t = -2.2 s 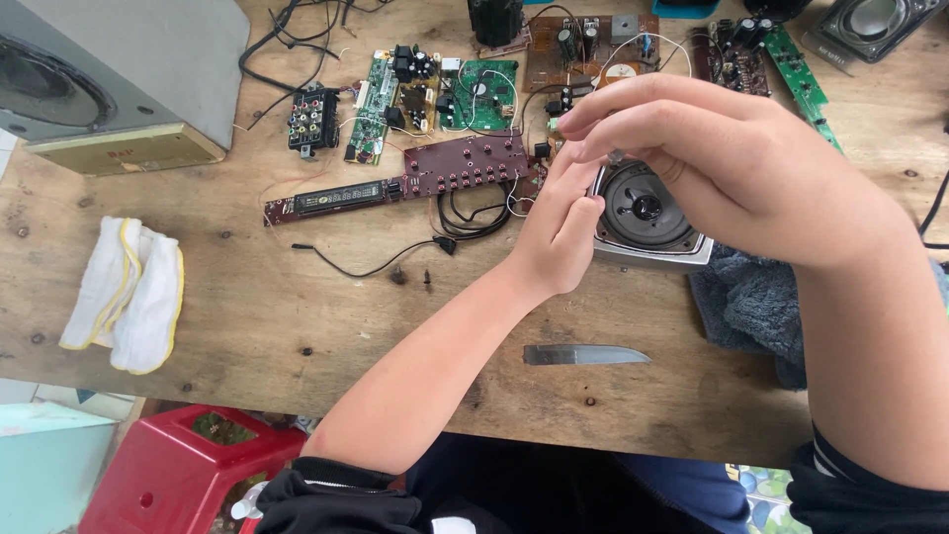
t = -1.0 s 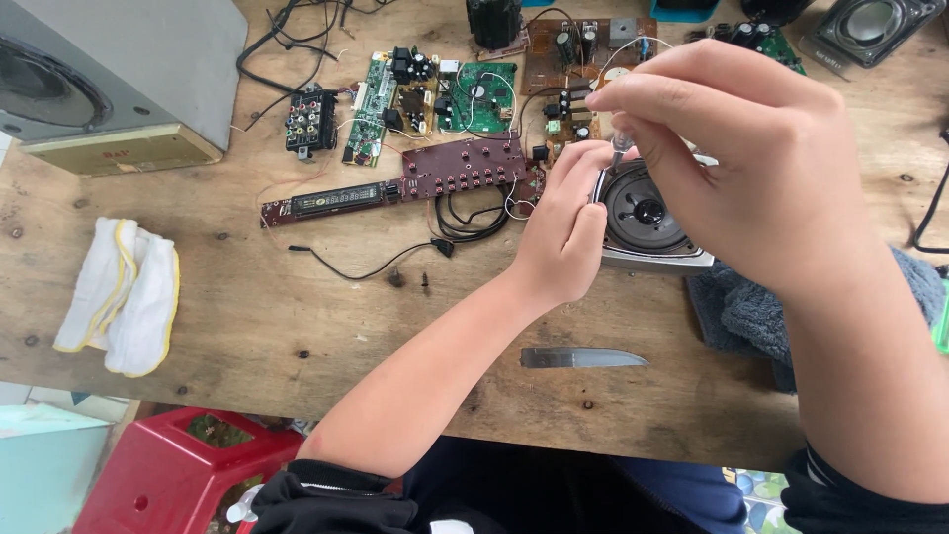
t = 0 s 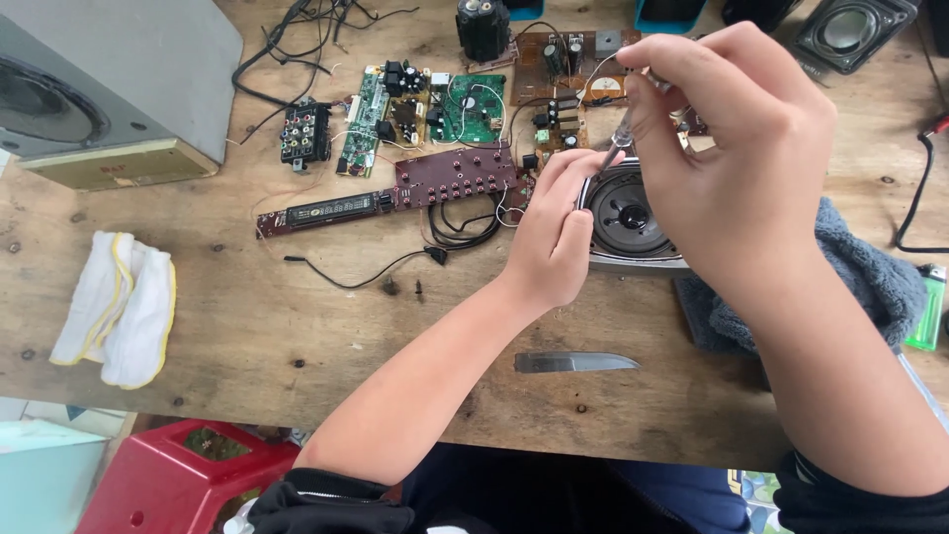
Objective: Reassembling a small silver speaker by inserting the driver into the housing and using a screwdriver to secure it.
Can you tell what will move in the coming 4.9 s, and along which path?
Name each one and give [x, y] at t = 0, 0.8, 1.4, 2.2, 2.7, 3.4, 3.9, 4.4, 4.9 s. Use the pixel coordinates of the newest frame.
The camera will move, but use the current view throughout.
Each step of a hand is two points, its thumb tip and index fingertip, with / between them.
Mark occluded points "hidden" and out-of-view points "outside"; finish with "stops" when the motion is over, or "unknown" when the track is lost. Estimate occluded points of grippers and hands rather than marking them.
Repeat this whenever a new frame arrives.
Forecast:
small silver speaker: [635, 218] [630, 217] [662, 225] [640, 218] [654, 238] [646, 238] [637, 233] [631, 240] [629, 240]
clear-handled screwdriver: [623, 135] [680, 93] [830, 87] hidden hidden hidden hidden hidden hidden
left hand: [577, 211]/[619, 162] [611, 209]/[623, 158] [662, 285]/[662, 169] [661, 284]/[662, 208] [648, 296]/[665, 242] [648, 310]/[666, 236] [664, 293]/[664, 234] [658, 288]/[647, 236] [655, 287]/[640, 240]
right hand: [642, 67]/[622, 58] outside outside [692, 125]/[712, 139] [427, 306]/[418, 300] [415, 289]/[411, 297] [314, 419]/[303, 413] [305, 459]/[316, 463] [307, 460]/[326, 465]

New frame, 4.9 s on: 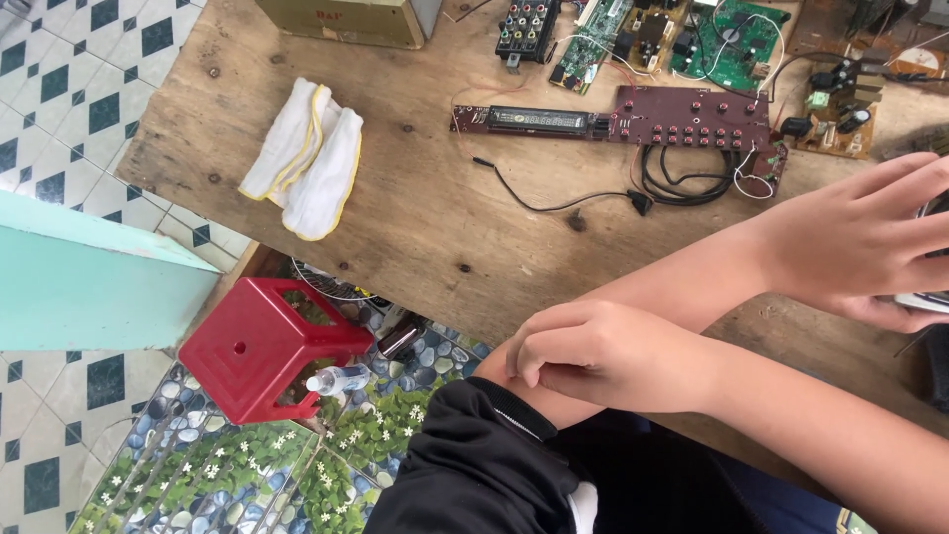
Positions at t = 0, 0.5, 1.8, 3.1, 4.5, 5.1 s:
small silver speaker: [930, 252] [925, 259] [928, 266] [932, 260] outside outside
left hand: [943, 318]/[948, 256] [943, 313]/[940, 254] [941, 317]/[945, 256] outside outside outside
right hand: [527, 368]/[546, 379] [528, 360]/[538, 371] [529, 357]/[555, 366] [526, 367]/[542, 375] [521, 366]/[525, 376] [602, 316]/[601, 337]

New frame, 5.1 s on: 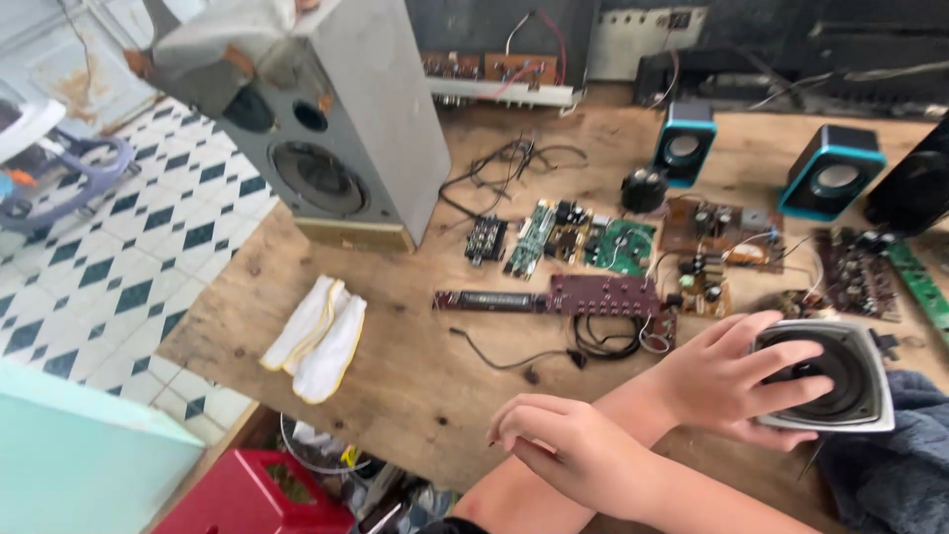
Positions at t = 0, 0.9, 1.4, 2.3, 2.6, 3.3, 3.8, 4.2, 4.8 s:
small silver speaker: [824, 377] [836, 377] [825, 381] [823, 365] [813, 382] [808, 356] [802, 351] stops
left hand: [803, 441]/[819, 386] [819, 456]/[826, 395] [834, 453]/[837, 395] [845, 444]/[836, 386] [834, 432]/[828, 372] [818, 419]/[784, 297] [805, 407]/[791, 312] stops
right hand: [519, 439]/[519, 454] [899, 353]/[905, 332] [870, 354]/[847, 344] [897, 349]/[879, 343] [881, 347]/[863, 338] [857, 351]/[853, 350] [850, 365]/[850, 374] [843, 369]/[856, 386] [850, 383]/[822, 369]

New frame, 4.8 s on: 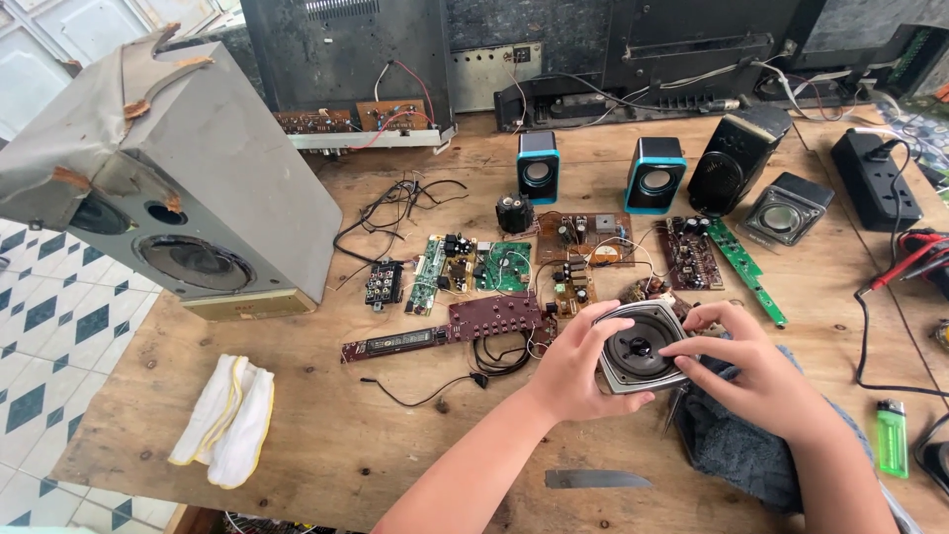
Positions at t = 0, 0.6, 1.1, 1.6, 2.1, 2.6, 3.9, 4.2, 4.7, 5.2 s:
left hand: [646, 400]/[629, 322] [647, 398]/[628, 322] [646, 398]/[627, 323] [646, 400]/[629, 324] [644, 400]/[627, 324] [657, 402]/[643, 341] [660, 406]/[649, 350] [660, 406]/[645, 350] [661, 408]/[653, 358] [659, 409]/[653, 364]
right hand: [680, 365]/[661, 357] [655, 359]/[640, 341] [658, 355]/[653, 344] [649, 362]/[651, 357] [652, 350]/[651, 349] [664, 349]/[655, 340] [667, 349]/[664, 350] [666, 348]/[665, 349] stops

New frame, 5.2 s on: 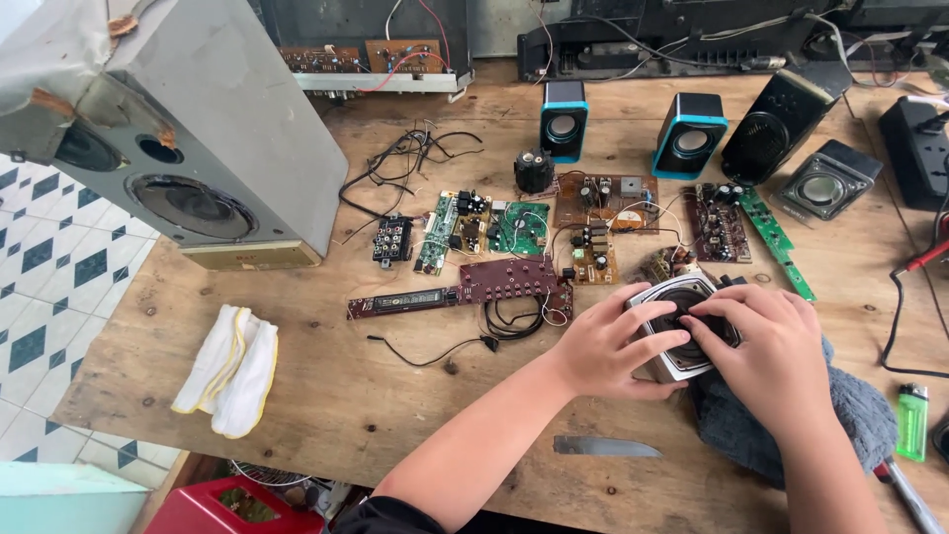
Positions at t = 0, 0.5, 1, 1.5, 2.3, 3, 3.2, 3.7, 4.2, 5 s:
small silver speaker: [681, 326] [682, 324] [657, 295] [715, 317] [743, 298] [688, 303] [691, 305] [699, 303] [697, 303] [707, 298]
left hand: [683, 385]/[682, 338] [684, 385]/[681, 333] [657, 334]/[622, 297] [703, 405]/[695, 374] [695, 354]/[716, 344] [654, 320]/[660, 318] [656, 323]/[658, 318] [661, 323]/[666, 315] [662, 324]/[668, 316] [649, 317]/[653, 314]
right hand: [694, 321]/[697, 317] [693, 321]/[697, 319] [677, 342]/[699, 260] [783, 310]/[760, 247] [803, 305]/[784, 245] [700, 320]/[733, 249] [708, 315]/[733, 250] [724, 307]/[730, 252] [727, 303]/[731, 252] [752, 290]/[719, 260]

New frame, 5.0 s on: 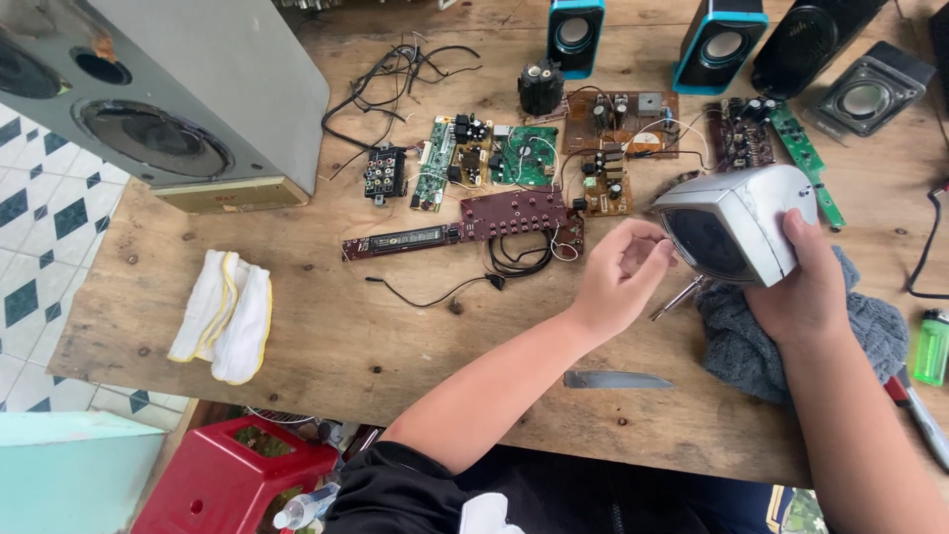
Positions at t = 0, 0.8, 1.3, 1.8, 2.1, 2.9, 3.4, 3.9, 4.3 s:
small silver speaker: [734, 225] [737, 223] [731, 220] [745, 215] stops
left hand: [669, 249]/[673, 245] [691, 269]/[692, 254] [699, 260]/[698, 248] [710, 272]/[704, 238] [717, 281]/[712, 250] [721, 292]/[718, 249] [718, 283]/[700, 236] [714, 279]/[700, 229] [629, 220]/[634, 217]
right hand: [789, 214]/[750, 182] [796, 208]/[745, 183] [805, 201]/[733, 185] [820, 199]/[741, 184] stops

